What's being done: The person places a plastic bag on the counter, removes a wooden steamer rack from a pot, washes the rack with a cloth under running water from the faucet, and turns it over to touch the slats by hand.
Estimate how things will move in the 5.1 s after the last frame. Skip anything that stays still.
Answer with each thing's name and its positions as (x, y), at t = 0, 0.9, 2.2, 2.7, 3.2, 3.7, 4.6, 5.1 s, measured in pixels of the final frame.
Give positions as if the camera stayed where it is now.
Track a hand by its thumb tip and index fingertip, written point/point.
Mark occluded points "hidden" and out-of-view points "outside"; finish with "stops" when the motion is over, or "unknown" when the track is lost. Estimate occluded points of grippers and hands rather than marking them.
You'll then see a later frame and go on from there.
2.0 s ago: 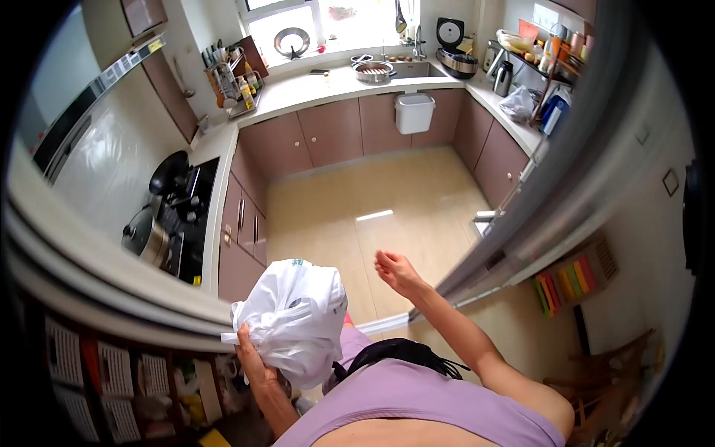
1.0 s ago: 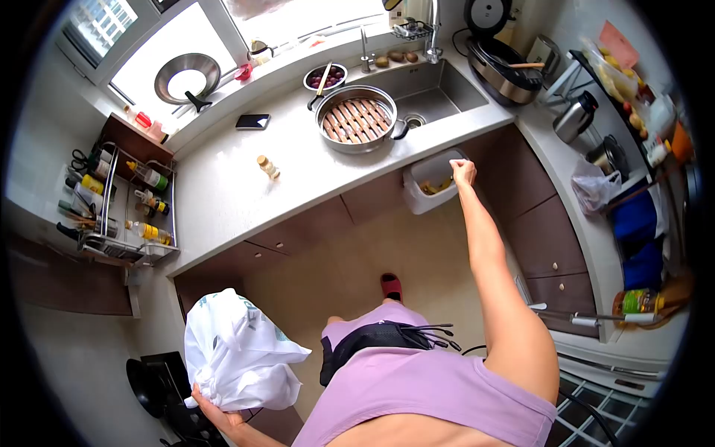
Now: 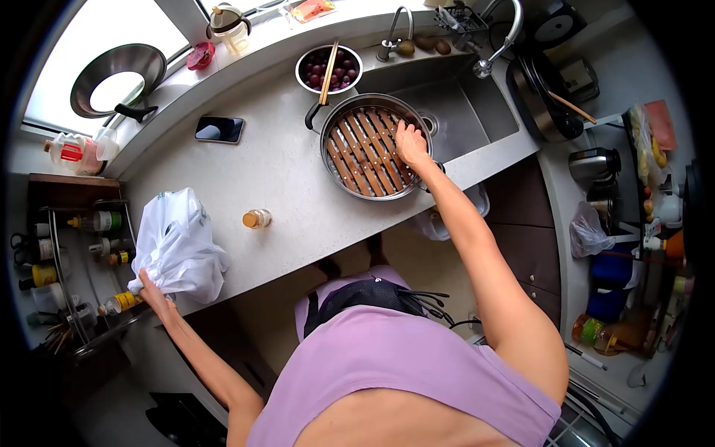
white plastic bag: (179, 248) (197, 241) stops
round wooden slatted steamer rack: (372, 152) (372, 155) (482, 115) (491, 119) (482, 119) (488, 109) (485, 121) (486, 123)
left hand: (140, 268)/(146, 267) (370, 189)/(341, 163) (498, 162)/(484, 144) (516, 162)/(498, 146) (510, 155)/(482, 139) (524, 138)/(500, 130) (522, 149)/(498, 142) (525, 150)/(505, 143)
right hand: (402, 137)/(404, 126) (402, 134)/(401, 119) (521, 119)/(517, 104) (517, 104)/(505, 97) (506, 97)/(493, 92) (498, 85)/(487, 85) (494, 96)/(485, 95) (492, 94)/(485, 96)

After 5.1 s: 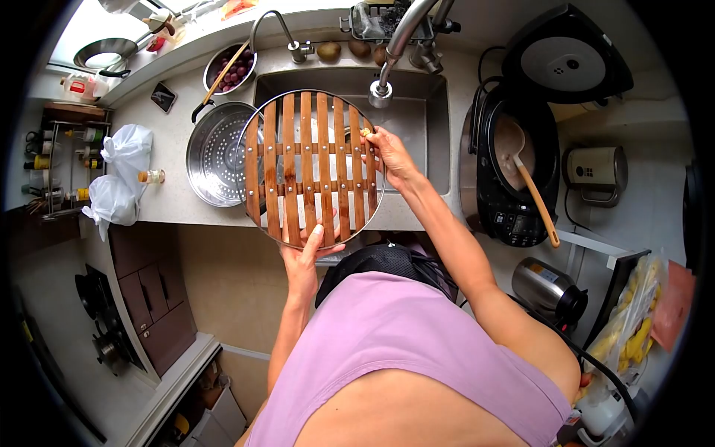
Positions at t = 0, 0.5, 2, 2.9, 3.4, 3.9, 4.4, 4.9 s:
left hand: (319, 227)/(308, 204) (319, 228)/(309, 205) (313, 232)/(298, 205) (303, 237)/(298, 213) (307, 235)/(300, 209) (312, 234)/(303, 208) (317, 234)/(305, 209) (320, 238)/(304, 209)
right hand: (366, 132)/(363, 132) (365, 133)/(361, 137) (376, 137)/(381, 133) (381, 153)/(374, 143) (381, 149)/(376, 143) (381, 148)/(376, 142) (383, 140)/(374, 137) (383, 148)/(383, 142)

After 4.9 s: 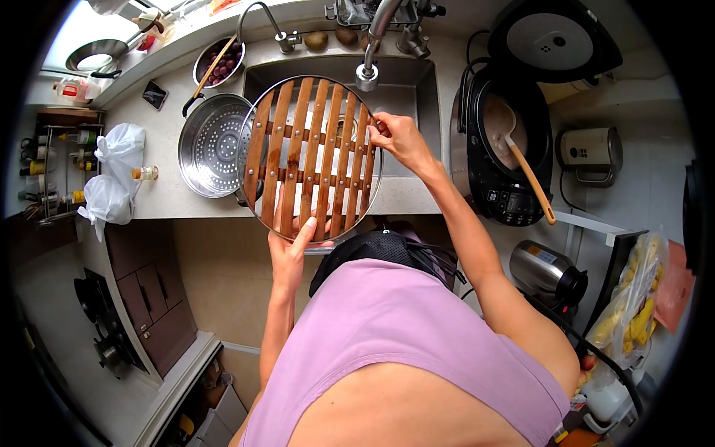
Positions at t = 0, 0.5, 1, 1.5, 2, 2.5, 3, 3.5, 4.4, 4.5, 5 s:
round wooden slatted steamer rack: (309, 159) (313, 158) (307, 157) (310, 158) (313, 161) (314, 158) (318, 160) (320, 160) (296, 155) stops
left hand: (312, 219)/(295, 192) (314, 220)/(305, 196) (309, 219)/(292, 190) (314, 222)/(302, 197) (310, 225)/(296, 195) (312, 224)/(300, 197) (315, 227)/(295, 192) (318, 226)/(301, 193) (301, 222)/(274, 191) (303, 222)/(280, 193) (305, 223)/(291, 198)
right hand: (373, 129)/(373, 124) (361, 110)/(358, 96) (374, 96)/(379, 93) (354, 110)/(355, 105) (348, 96)/(343, 82) (355, 88)/(346, 80) (336, 107)/(332, 75) (334, 104)/(335, 76) (364, 118)/(352, 111) (367, 118)/(354, 110) (367, 115)/(358, 109)

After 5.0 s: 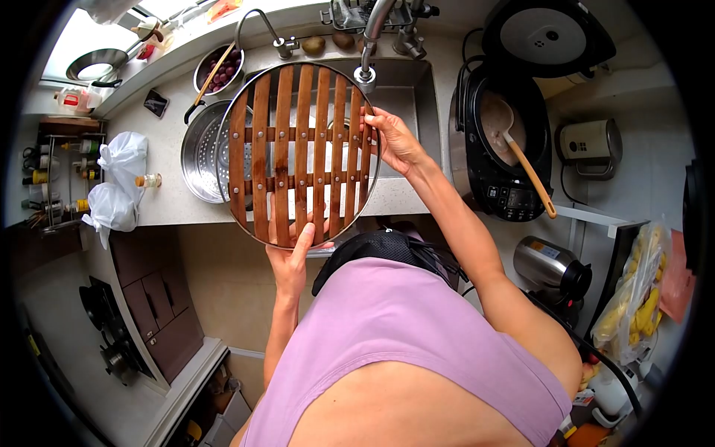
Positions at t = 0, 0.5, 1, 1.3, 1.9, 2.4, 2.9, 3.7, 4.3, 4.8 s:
round wooden slatted steamer rack: (298, 155) (297, 155) (319, 152) (340, 161) (331, 150) (332, 151) (332, 154) (331, 148) stops
left hand: (308, 225)/(295, 200) (306, 224)/(295, 201) (306, 209)/(312, 191) (319, 206)/(330, 191) (320, 206)/(310, 179) (305, 208)/(313, 187) (306, 208)/(316, 189) (309, 204)/(309, 181) (333, 199)/(321, 170) (336, 198)/(322, 170)
right hand: (366, 116)/(357, 111) (370, 113)/(359, 110) (364, 114)/(359, 100) (394, 104)/(391, 95) (375, 118)/(367, 109) (384, 116)/(366, 103) (373, 126)/(361, 112) (386, 113)/(382, 110) (359, 133)/(359, 111) (360, 130)/(360, 110)

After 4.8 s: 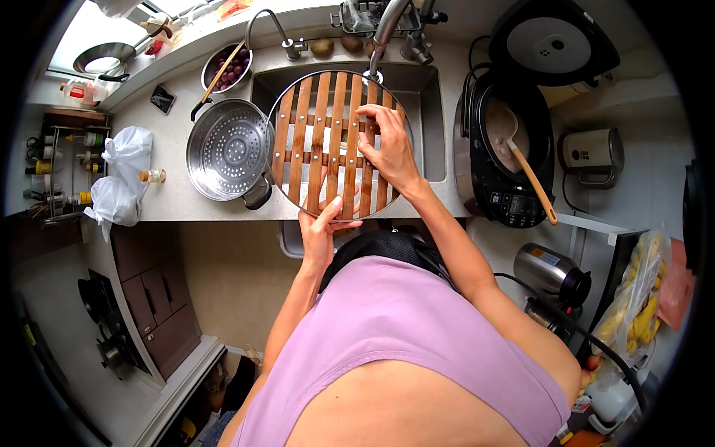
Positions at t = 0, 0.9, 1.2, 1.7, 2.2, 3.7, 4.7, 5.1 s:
round wooden slatted steamer rack: (338, 145) (340, 145) (338, 147) (333, 140) (353, 123) (368, 112) (367, 111) (371, 117)
small gray dishcloth: (354, 16) (354, 16) (354, 16) (354, 16) (354, 16) (384, 12) (340, 108) (339, 115)
left hand: (339, 199)/(326, 170) (342, 198)/(331, 171) (340, 194)/(331, 172) (333, 191)/(324, 167) (342, 149)/(340, 139) (358, 129)/(354, 119) (355, 128)/(344, 108) (357, 129)/(345, 109)
right hand: (364, 132)/(365, 112) (367, 131)/(366, 118) (349, 142)/(342, 119) (351, 143)/(351, 109) (420, 43)/(419, 57) (396, 29)/(395, 18) (368, 98)/(365, 90) (364, 107)/(356, 93)

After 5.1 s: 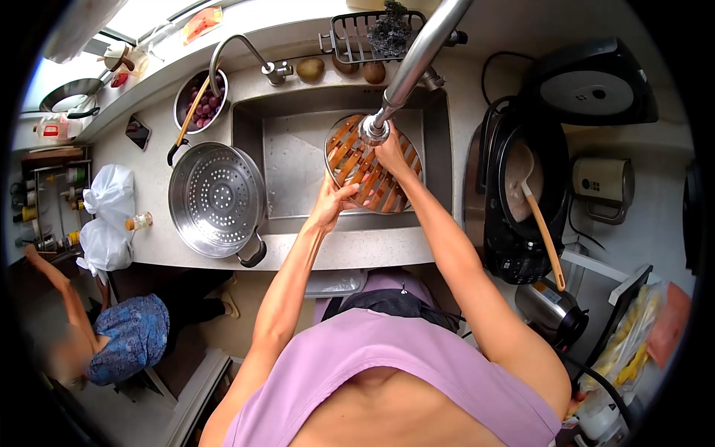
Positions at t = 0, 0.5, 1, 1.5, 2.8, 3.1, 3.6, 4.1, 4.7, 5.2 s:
round wooden slatted steamer rack: (372, 164) (347, 146) (353, 149) (355, 146) (364, 149) (369, 161) (371, 156) (359, 146) (370, 161) (373, 162)
small gray dishcloth: (334, 155) (334, 164) (356, 163) (326, 137) hidden hidden (339, 132) (337, 149) (341, 152) hidden
left hand: (356, 182)/(340, 152) (338, 180)/(321, 145) (342, 179)/(324, 138) (350, 177)/(330, 142) (365, 181)/(337, 145) (370, 187)/(344, 145) (355, 185)/(341, 152) (345, 176)/(330, 141) (352, 187)/(344, 159) (357, 190)/(344, 156)
right hand: (363, 144)/(353, 129) (361, 167)/(347, 154) (364, 171)/(352, 159) (345, 151)/(335, 134) (373, 156)/(361, 145) (371, 134)/(361, 125) (344, 147)/(331, 133) (345, 159)/(332, 143) (359, 173)/(347, 156) (379, 129)/(382, 120)

